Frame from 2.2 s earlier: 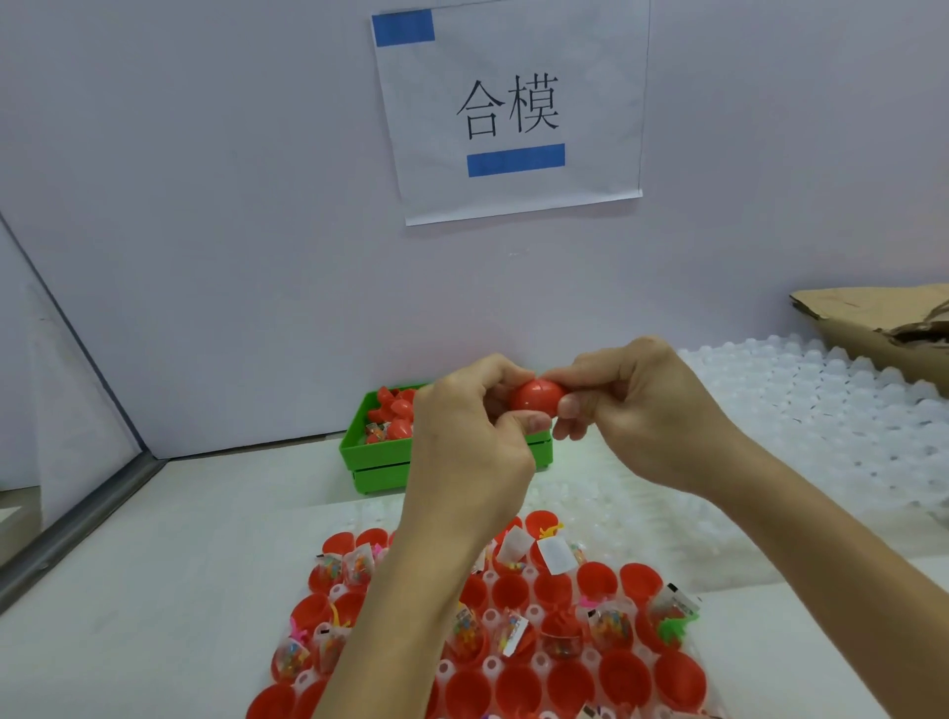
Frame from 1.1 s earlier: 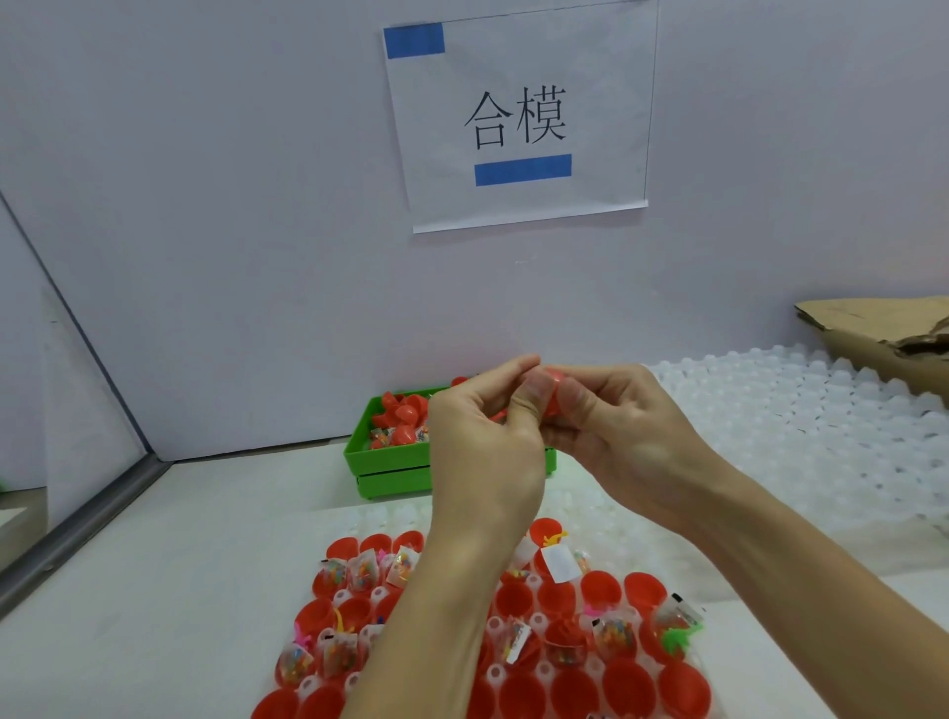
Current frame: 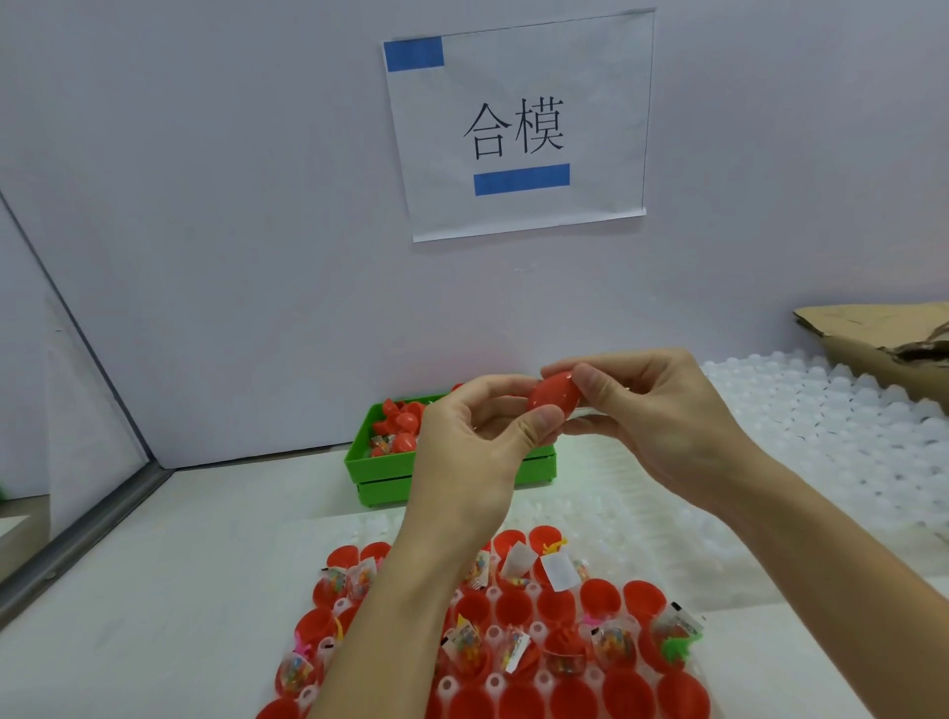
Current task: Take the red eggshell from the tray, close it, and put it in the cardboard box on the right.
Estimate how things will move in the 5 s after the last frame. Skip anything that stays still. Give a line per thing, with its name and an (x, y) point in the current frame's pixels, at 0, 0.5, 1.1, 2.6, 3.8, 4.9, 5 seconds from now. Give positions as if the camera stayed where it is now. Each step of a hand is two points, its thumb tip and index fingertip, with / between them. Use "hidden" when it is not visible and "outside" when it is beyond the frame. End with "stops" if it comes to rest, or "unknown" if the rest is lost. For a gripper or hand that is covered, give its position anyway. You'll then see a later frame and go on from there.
left hand: (563, 408)/(549, 383) (558, 388)/(553, 380) (537, 409)/(542, 376) (582, 418)/(530, 348) (524, 380)/(536, 356) (530, 385)/(540, 357) (532, 394)/(540, 365)
right hand: (578, 372)/(546, 373) (572, 377)/(549, 365) (543, 398)/(531, 372) (551, 376)/(506, 394) (527, 395)/(511, 366) (531, 402)/(510, 371) (531, 409)/(507, 382)

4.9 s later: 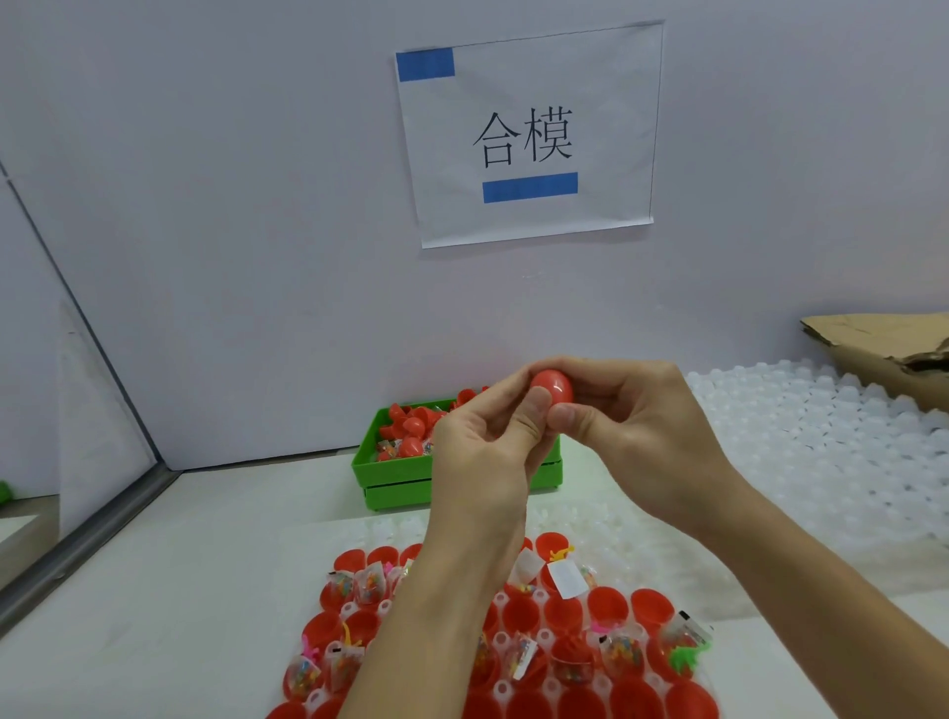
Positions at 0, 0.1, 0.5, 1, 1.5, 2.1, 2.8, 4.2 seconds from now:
red plastic eggshell: (552, 391) (550, 397) (566, 387) (516, 379) (531, 389) (537, 407) (532, 397) (914, 333)
left hand: (540, 392)/(549, 364) (542, 401)/(549, 372) (571, 391)/(548, 339) (500, 380)/(539, 383) (518, 387)/(563, 386) (565, 413)/(541, 352) (553, 415)/(526, 346) (579, 415)/(573, 381)
right hand: (541, 409)/(521, 378) (540, 416)/(517, 389) (571, 364)/(528, 393) (596, 350)/(560, 417) (581, 368)/(550, 403) (539, 403)/(535, 390) (553, 404)/(534, 381) (835, 331)/(803, 334)

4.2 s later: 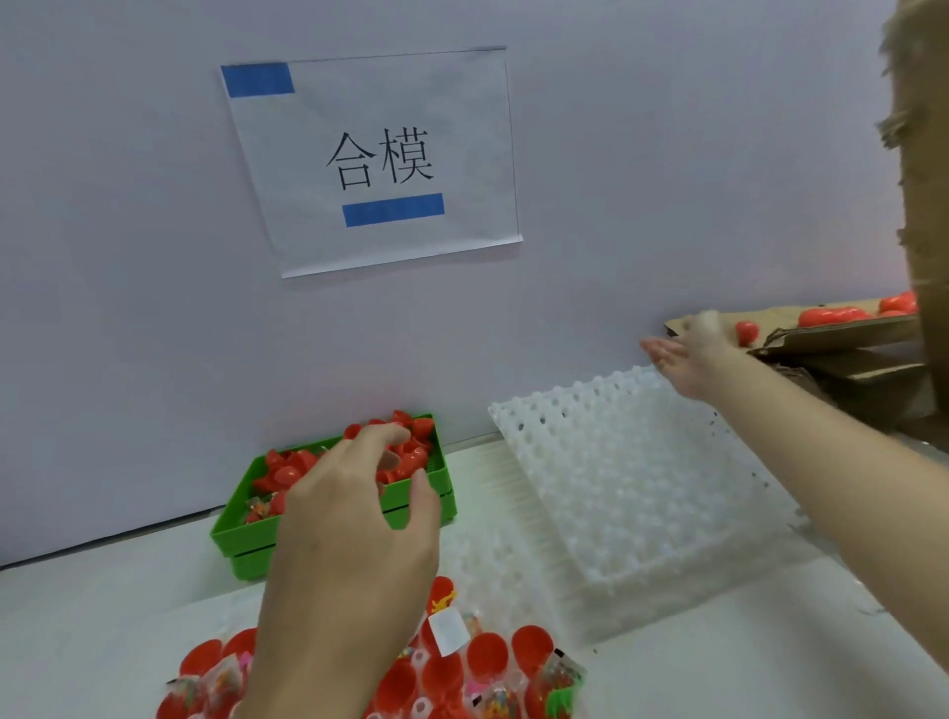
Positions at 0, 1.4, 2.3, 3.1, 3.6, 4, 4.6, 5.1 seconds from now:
red plastic eggshell with yellow toy: (439, 605) (432, 547) (370, 520) (384, 523) (374, 521) (373, 509) (352, 499) (359, 473)
small white printed packet: (449, 630) (435, 568) hidden hidden hidden hidden hidden hidden
small clear candy bag: (473, 624) (473, 624) (473, 624) (407, 475) (395, 488) (385, 498) (373, 482) (362, 470)
left hand: (429, 459)/(424, 421) (375, 508)/(397, 493) (406, 520)/(386, 482) (420, 527)/(400, 484) (422, 517)/(407, 478) (420, 502)/(404, 467) (406, 484)/(373, 462) (385, 471)/(365, 461)
right hand: (685, 335)/(662, 338) (428, 504)/(442, 524) (483, 525)/(487, 540) (399, 483)/(404, 464) (381, 505)/(376, 507) (375, 470)/(379, 483) (366, 483)/(371, 495) (511, 550)/(526, 558)

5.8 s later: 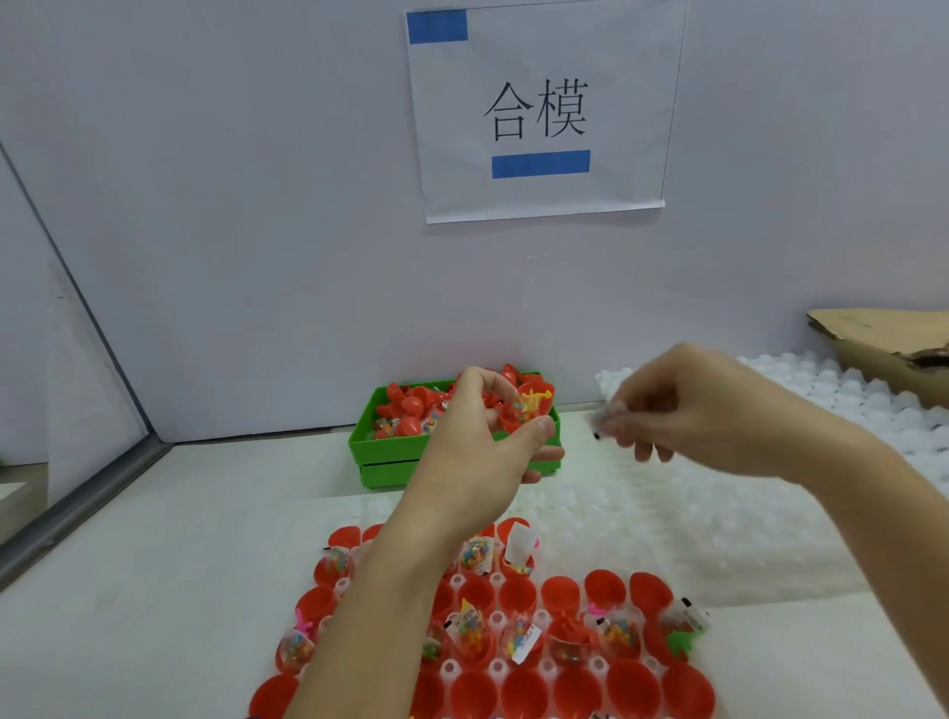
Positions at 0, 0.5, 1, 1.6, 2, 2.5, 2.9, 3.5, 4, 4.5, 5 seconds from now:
red plastic eggshell with yellow toy: (531, 403) (546, 424) (555, 433) (552, 435) (558, 432) (566, 413) (578, 424) (560, 431) (557, 412) (565, 406) (562, 387)
small white printed packet: (605, 420) (567, 412) (564, 436) (561, 433) (561, 424) (562, 413) (569, 426) (565, 416) (561, 396) (562, 387) (550, 393)
left hand: (548, 412)/(523, 396) (581, 429)/(556, 414) (580, 440)/(563, 418) (585, 439)/(559, 411) (593, 430)/(566, 412) (591, 422)/(555, 407) (596, 431)/(569, 416) (593, 423)/(575, 416) (588, 407)/(576, 394) (546, 381)/(566, 383) (535, 375)/(558, 377)
right hand: (591, 424)/(610, 444) (559, 416)/(558, 405) (552, 422)/(568, 425) (546, 421)/(558, 423) (546, 419)/(558, 420) (578, 387)/(570, 398) (591, 396)/(580, 416) (551, 410)/(554, 415) (547, 397)/(564, 393) (547, 399)/(569, 382) (605, 304)/(580, 318)

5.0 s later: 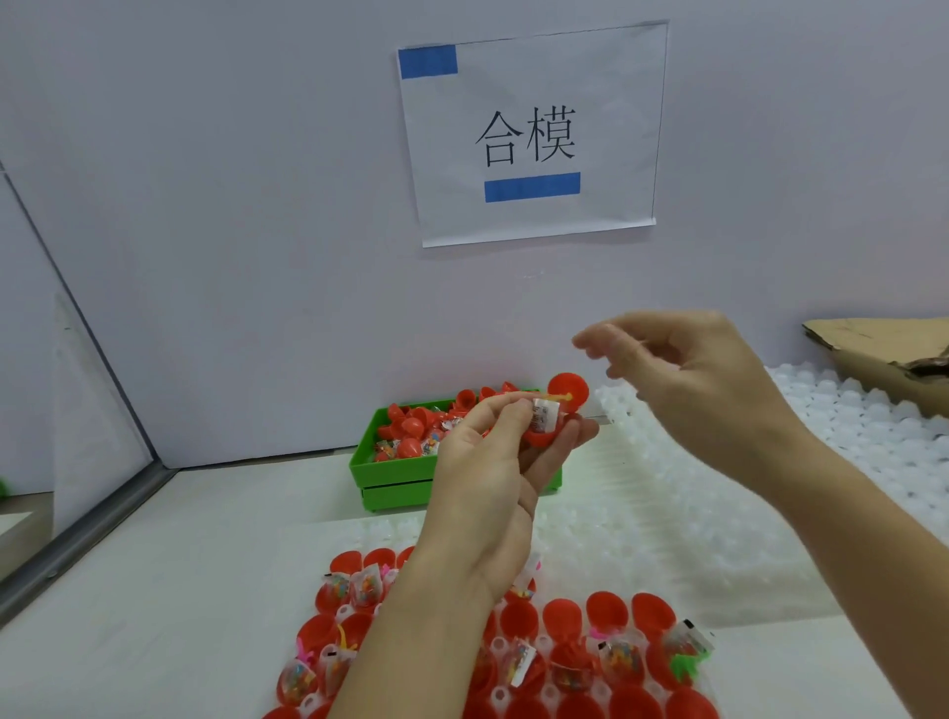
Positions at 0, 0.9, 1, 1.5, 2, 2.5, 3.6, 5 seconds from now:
red plastic eggshell with yellow toy: (556, 409) (570, 422) (571, 415) (555, 407) (544, 404) (550, 389) (541, 403) (547, 389)
small white printed packet: (544, 415) (558, 423) (555, 421) (541, 407) (546, 398) (550, 388) hidden hidden
left hand: (529, 398)/(552, 399) (551, 397)/(557, 412) (562, 395)/(567, 407) (560, 399)/(561, 406) (540, 390)/(560, 395) (560, 409)/(557, 355) (558, 415)/(546, 393) (570, 417)/(554, 362)
right hand: (594, 327)/(570, 341) (572, 411)/(563, 409) (573, 405)/(567, 403) (565, 398)/(554, 391) (559, 397)/(546, 387) (568, 382)/(556, 375) (560, 392)/(544, 391) (568, 375)/(552, 377)

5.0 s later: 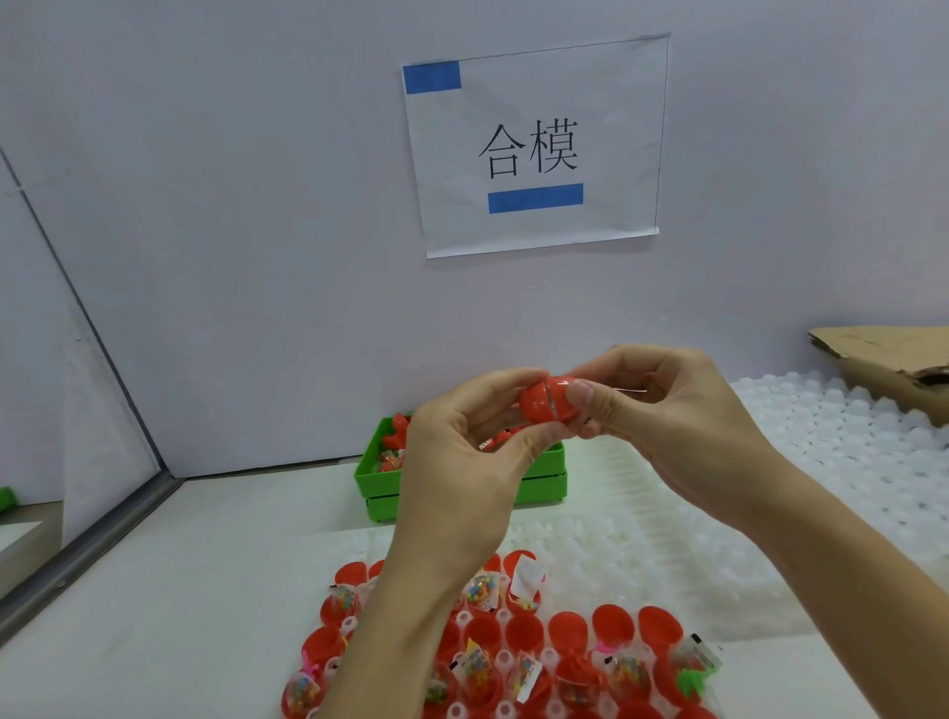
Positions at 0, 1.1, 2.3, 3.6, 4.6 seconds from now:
left hand: (574, 430)/(558, 375) (562, 417)/(560, 366) (551, 406)/(536, 359) (522, 422)/(550, 388) (556, 396)/(562, 359)
right hand: (571, 388)/(555, 389) (572, 397)/(552, 376) (566, 406)/(552, 363) (564, 416)/(545, 390) (551, 388)/(522, 366)

